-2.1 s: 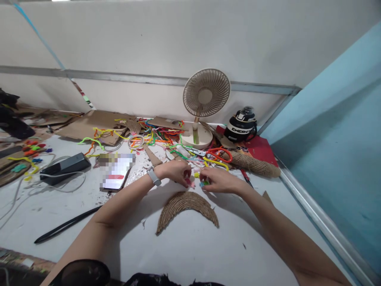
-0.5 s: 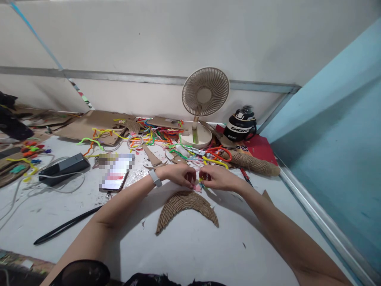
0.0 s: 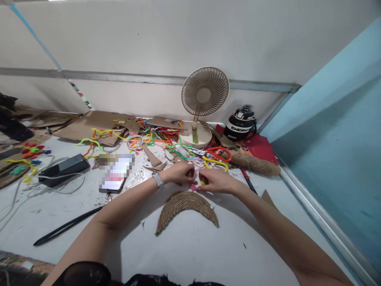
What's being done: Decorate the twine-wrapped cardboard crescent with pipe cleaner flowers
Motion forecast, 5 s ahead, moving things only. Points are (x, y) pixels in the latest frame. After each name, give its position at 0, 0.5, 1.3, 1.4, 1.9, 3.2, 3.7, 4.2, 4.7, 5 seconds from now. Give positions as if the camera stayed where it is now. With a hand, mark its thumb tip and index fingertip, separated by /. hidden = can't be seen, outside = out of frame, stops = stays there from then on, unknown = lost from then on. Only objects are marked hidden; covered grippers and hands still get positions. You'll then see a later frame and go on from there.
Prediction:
left hand: (196, 182)/(191, 176) (181, 158)/(181, 157) (175, 152)/(173, 153) (175, 153)/(173, 154) (175, 156)/(173, 156) (173, 159)/(171, 157) (174, 160)/(172, 160) (174, 161)/(172, 160) (171, 144)/(173, 144) (173, 138)/(175, 138)
right hand: (197, 188)/(203, 182) (197, 184)/(199, 180) (201, 172)/(201, 172) (201, 177)/(199, 173) (197, 181)/(193, 176) (189, 180)/(189, 182) (192, 178)/(189, 178) (191, 179)/(190, 180) (204, 162)/(202, 163) (207, 159)/(205, 159)

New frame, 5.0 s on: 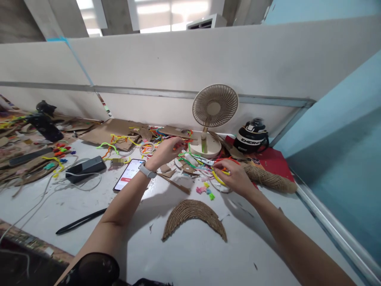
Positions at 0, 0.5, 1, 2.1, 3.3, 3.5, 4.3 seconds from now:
long thin cardboard strip: (176, 184) (176, 184) (176, 184) (176, 184) (177, 187) (178, 181) (181, 172)
left hand: (184, 147)/(185, 147) (182, 152)/(180, 151) (182, 159)/(180, 161) (186, 163)/(183, 165) (182, 188)/(182, 167) (182, 182)/(181, 163) (179, 174)/(179, 158)
right hand: (215, 169)/(214, 169) (216, 170)/(214, 170) (213, 173)/(210, 174) (210, 179)/(207, 180) (213, 189)/(208, 184) (214, 197)/(209, 190) (234, 229)/(226, 199)

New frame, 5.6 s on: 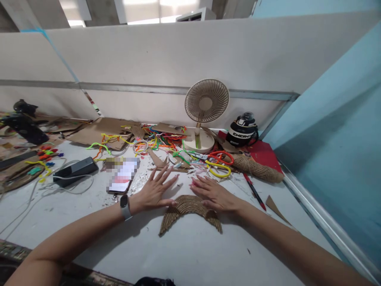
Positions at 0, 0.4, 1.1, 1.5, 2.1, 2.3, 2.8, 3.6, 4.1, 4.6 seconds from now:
twine-wrapped cardboard crescent: (190, 204) (190, 202) (186, 196) (186, 199) stops
small white glue bottle with yellow label: hidden hidden hidden hidden hidden (194, 153) (197, 163) (209, 175) (209, 179) (206, 183)
left hand: (175, 201)/(178, 175) (180, 225)/(188, 193) (174, 192)/(173, 193) (171, 186)/(165, 195) (172, 189)/(168, 195) (172, 187)/(168, 194) (169, 173)/(171, 175) (197, 183)/(194, 197) (198, 185)/(196, 200) (197, 186)/(191, 200)
right hand: (202, 201)/(191, 186) (207, 207)/(198, 188) (212, 186)/(205, 179) (190, 159)/(193, 159) (187, 154)/(192, 155) (192, 149)/(196, 153) (207, 157)/(210, 164) (214, 164)/(212, 172) (213, 169)/(213, 175) (210, 171)/(209, 178)

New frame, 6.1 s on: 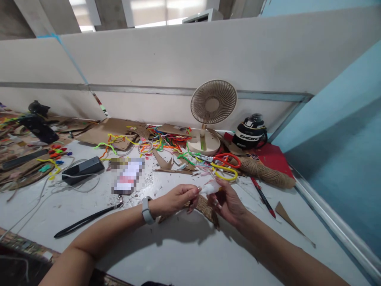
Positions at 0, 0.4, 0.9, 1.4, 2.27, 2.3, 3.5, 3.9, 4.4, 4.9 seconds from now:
twine-wrapped cardboard crescent: (198, 203) (198, 203) (198, 203) (198, 203) (196, 202) (196, 202) (183, 198) stops
small white glue bottle with yellow label: (210, 188) (210, 193) (218, 185) (224, 199) (222, 171) (222, 171) (216, 187) (215, 188) stops
left hand: (201, 189)/(194, 206) (200, 189)/(193, 206) (202, 191)/(197, 204) (206, 199)/(200, 212) (195, 214)/(201, 192) (194, 214)/(201, 192) (184, 207)/(186, 193) (183, 207)/(186, 192) unknown
right hand: (214, 178)/(212, 186) (214, 180)/(212, 194) (228, 174)/(218, 184) (225, 177)/(207, 191) (228, 157)/(228, 165) (227, 157)/(227, 164) (214, 176)/(218, 187) (204, 188)/(209, 191) stops

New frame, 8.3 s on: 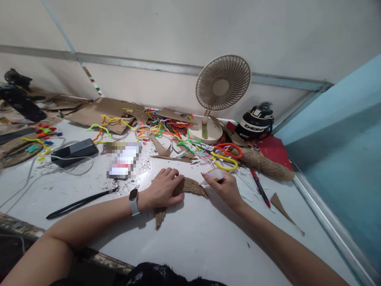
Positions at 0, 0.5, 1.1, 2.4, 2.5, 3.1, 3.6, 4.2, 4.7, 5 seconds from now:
small white glue bottle with yellow label: (214, 176) (214, 177) (215, 178) (212, 181) (209, 191) (195, 178) (188, 169) (190, 169) (190, 176) (191, 175)
left hand: (183, 194)/(185, 181) (183, 194)/(184, 181) (183, 194)/(184, 181) (198, 199)/(200, 172) (211, 201)/(217, 181) (193, 164)/(199, 168) (193, 162)/(193, 170) (190, 160)/(199, 164) stops
right hand: (204, 175)/(207, 181) (203, 175)/(206, 181) (205, 175)/(209, 182) (217, 168)/(210, 184) (210, 176)/(205, 192) (209, 177)/(203, 176) (213, 176)/(210, 175) (208, 178)/(200, 169) (199, 187)/(198, 183) (201, 189)/(202, 187)

